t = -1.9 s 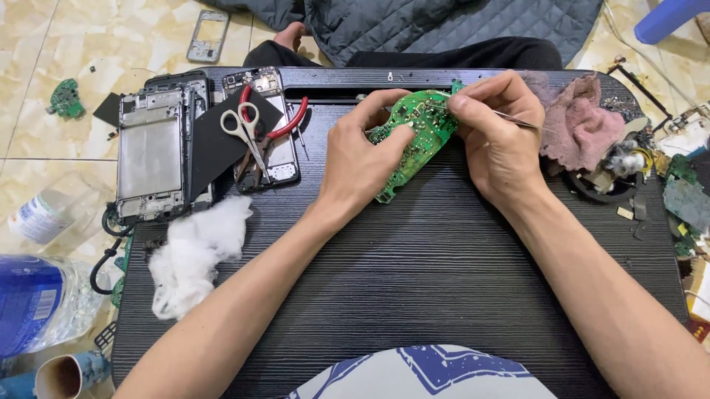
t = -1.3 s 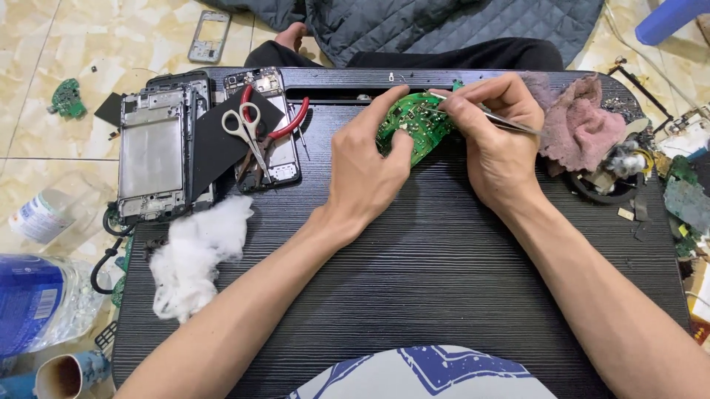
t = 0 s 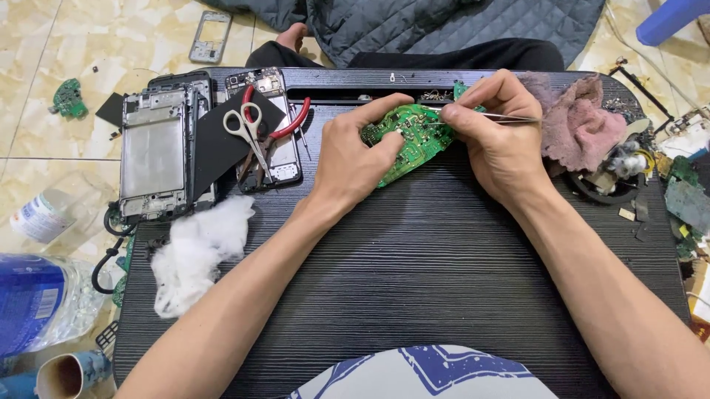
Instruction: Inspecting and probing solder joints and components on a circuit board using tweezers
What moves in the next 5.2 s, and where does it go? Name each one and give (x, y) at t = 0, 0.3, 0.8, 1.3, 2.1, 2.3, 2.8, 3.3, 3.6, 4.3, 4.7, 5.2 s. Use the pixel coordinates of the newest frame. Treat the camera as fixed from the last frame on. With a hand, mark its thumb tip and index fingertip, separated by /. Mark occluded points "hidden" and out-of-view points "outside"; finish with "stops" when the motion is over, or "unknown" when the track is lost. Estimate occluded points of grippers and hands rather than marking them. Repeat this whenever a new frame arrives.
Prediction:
green and yellow circuit board: (415, 137) (415, 136) (416, 137) (415, 137) (413, 131) (416, 132) (409, 123) (405, 128) (407, 129) (406, 123) (411, 121) (409, 129)
metal tweezers: (486, 116) (486, 114) (483, 115) (483, 117) (493, 111) (490, 113) (488, 119) (464, 132) (463, 132) (485, 136) (478, 126) (456, 112)
left hand: (393, 139)/(409, 101) (394, 138)/(410, 100) (397, 139)/(412, 103) (397, 140)/(410, 104) (401, 126)/(393, 87) (405, 124)/(393, 88) (407, 133)/(393, 84) (410, 137)/(397, 93) (410, 138)/(399, 91) (405, 137)/(400, 94) (412, 143)/(401, 78) (416, 144)/(418, 99)
right hand: (451, 113)/(472, 107) (457, 109)/(474, 106) (453, 112)/(471, 107) (450, 113)/(470, 109) (462, 103)/(474, 98) (453, 105)/(463, 98) (446, 111)/(454, 103) (421, 133)/(427, 119) (424, 134)/(445, 126) (500, 91)/(471, 109) (443, 105)/(443, 109) (414, 111)/(457, 75)

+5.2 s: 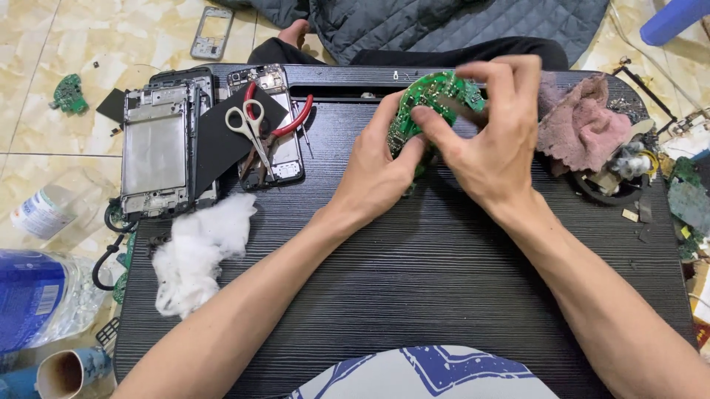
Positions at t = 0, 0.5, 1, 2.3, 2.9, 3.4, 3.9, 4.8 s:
green and yellow circuit board: (413, 126) (410, 131) (412, 131) (418, 137) (420, 136) (421, 135) (421, 135) (426, 146)
metal tweezers: (460, 110) (451, 116) (451, 111) (458, 113) (459, 109) (465, 106) (467, 111) (471, 126)
left hand: (420, 142)/(422, 96) (421, 148)/(428, 108) (420, 149)/(425, 106) (409, 123)/(417, 123) (409, 117)/(421, 119) (417, 120)/(423, 111) (417, 117)/(424, 117) (418, 117)/(427, 118)
right hand: (418, 109)/(462, 72) (414, 111)/(434, 80) (420, 108)/(430, 80) (437, 112)/(439, 89) (439, 108)/(439, 88) (444, 104)/(444, 83) (442, 107)/(440, 96) (446, 92)/(446, 105)

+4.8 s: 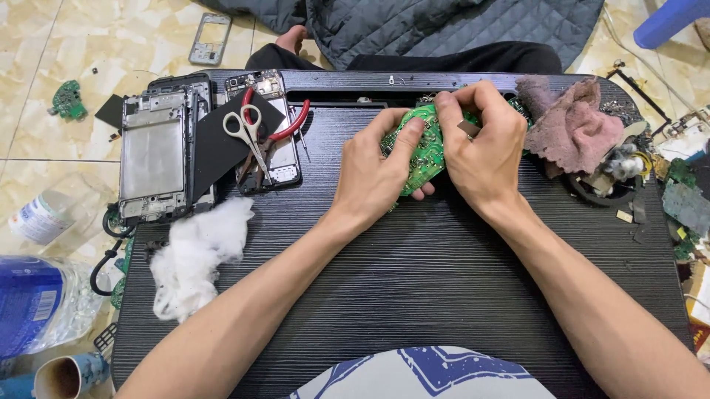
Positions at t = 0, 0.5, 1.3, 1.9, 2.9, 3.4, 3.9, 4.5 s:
left hand: (416, 120)/(424, 121) (417, 127)/(423, 121) (427, 125)/(430, 119) (431, 127)/(427, 137) (427, 125)/(431, 133) (434, 124)/(428, 138) (427, 125)/(425, 138) (430, 126)/(430, 132)
right hand: (443, 96)/(444, 108) (444, 92)/(444, 106) (453, 88)/(450, 104) (450, 92)/(449, 107) (450, 88)/(446, 104) (449, 93)/(449, 108) (451, 87)/(452, 103) (455, 88)/(454, 103)

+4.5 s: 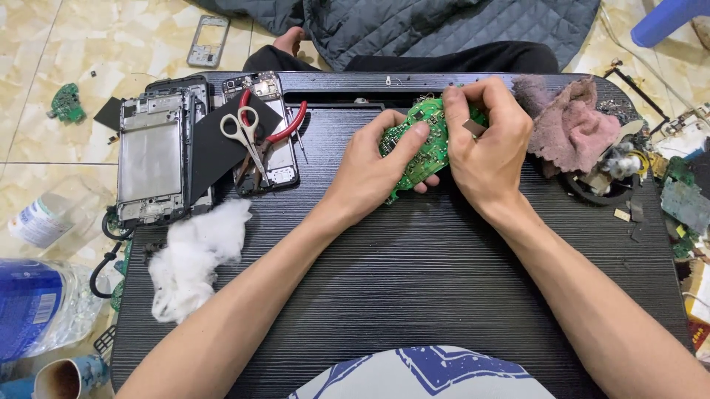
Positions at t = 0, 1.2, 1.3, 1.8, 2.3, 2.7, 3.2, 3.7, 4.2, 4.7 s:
green and yellow circuit board: (425, 145) (427, 102) (426, 100) (414, 128) (397, 124) (400, 121) (403, 124) (402, 123) (402, 124) (405, 128)
metal tweezers: (474, 127) (499, 126) (498, 125) (481, 137) (519, 129) (474, 126) (452, 138) (448, 138) (448, 139) (453, 142)
left hand: (428, 126)/(428, 132) (445, 156)/(418, 90) (442, 150)/(406, 81) (423, 129)/(405, 102) (393, 114)/(378, 102) (389, 107)/(390, 98) (390, 104)/(389, 105) (391, 104)/(391, 105) (389, 105)/(392, 105) (392, 110)/(393, 109)
right hand: (453, 87)/(452, 102) (471, 97)/(480, 74) (466, 98)/(477, 74) (453, 103)/(453, 88) (558, 88)/(488, 106) (438, 110)/(422, 101) (415, 119)/(414, 116) (417, 114)/(414, 120) (416, 113)/(417, 122) (420, 115)/(421, 125)

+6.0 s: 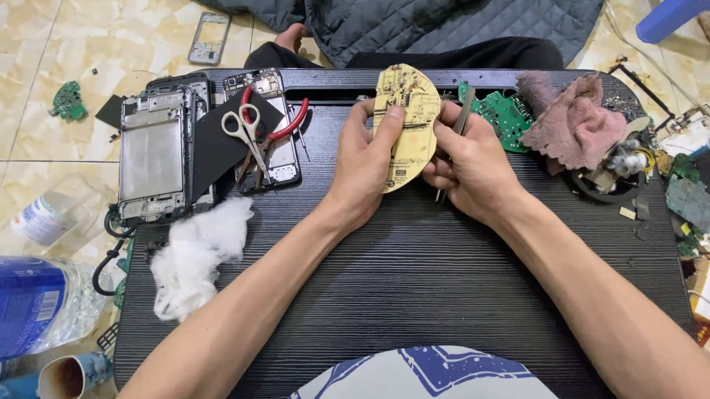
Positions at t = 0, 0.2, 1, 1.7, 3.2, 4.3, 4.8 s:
green and yellow circuit board: (406, 125) (395, 121) (387, 119) (388, 121) (393, 127) stops
metal tweezers: (456, 139) (477, 129) (472, 104) (469, 117) (476, 123) stops
left hand: (393, 111)/(389, 105) (383, 106)/(374, 97) (396, 120)/(381, 107) (396, 120)/(376, 110) (402, 125)/(394, 107) stops
right hand: (423, 110)/(422, 118) (480, 79)/(442, 99) (449, 109)/(456, 95) (428, 122)/(439, 104) (431, 117)/(452, 108) (432, 111)/(452, 114) (435, 113)/(458, 115)

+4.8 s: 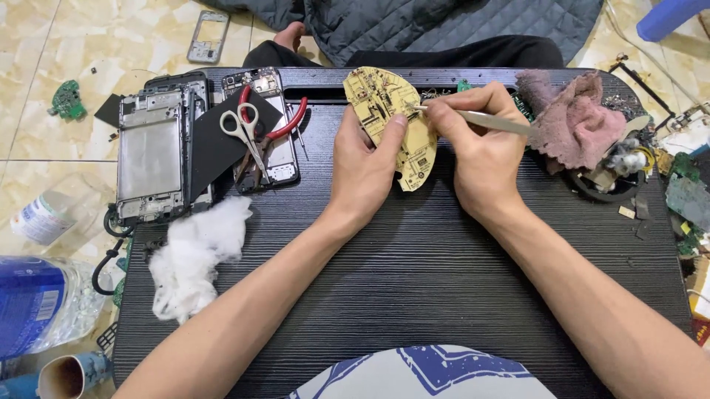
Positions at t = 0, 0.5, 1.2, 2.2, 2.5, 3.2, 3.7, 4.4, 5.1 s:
metal tweezers: (477, 119) (467, 127) (450, 146) (457, 145) (468, 133) (479, 117) (485, 112) (461, 145) (487, 115)
left hand: (401, 122)/(392, 108) (401, 122)/(394, 112) (401, 120)/(402, 116) (405, 121)/(402, 120) (405, 118)/(404, 115) (405, 121)/(406, 116) (408, 122)/(411, 115) (404, 120)/(402, 117) (395, 112)/(398, 106)
right hand: (435, 111)/(457, 112) (424, 120)/(440, 120) (413, 132)/(429, 138) (418, 129)/(436, 140) (427, 124)/(448, 129) (440, 110)/(463, 112) (453, 105)/(472, 104) (417, 132)/(436, 140) (447, 108)/(467, 102)

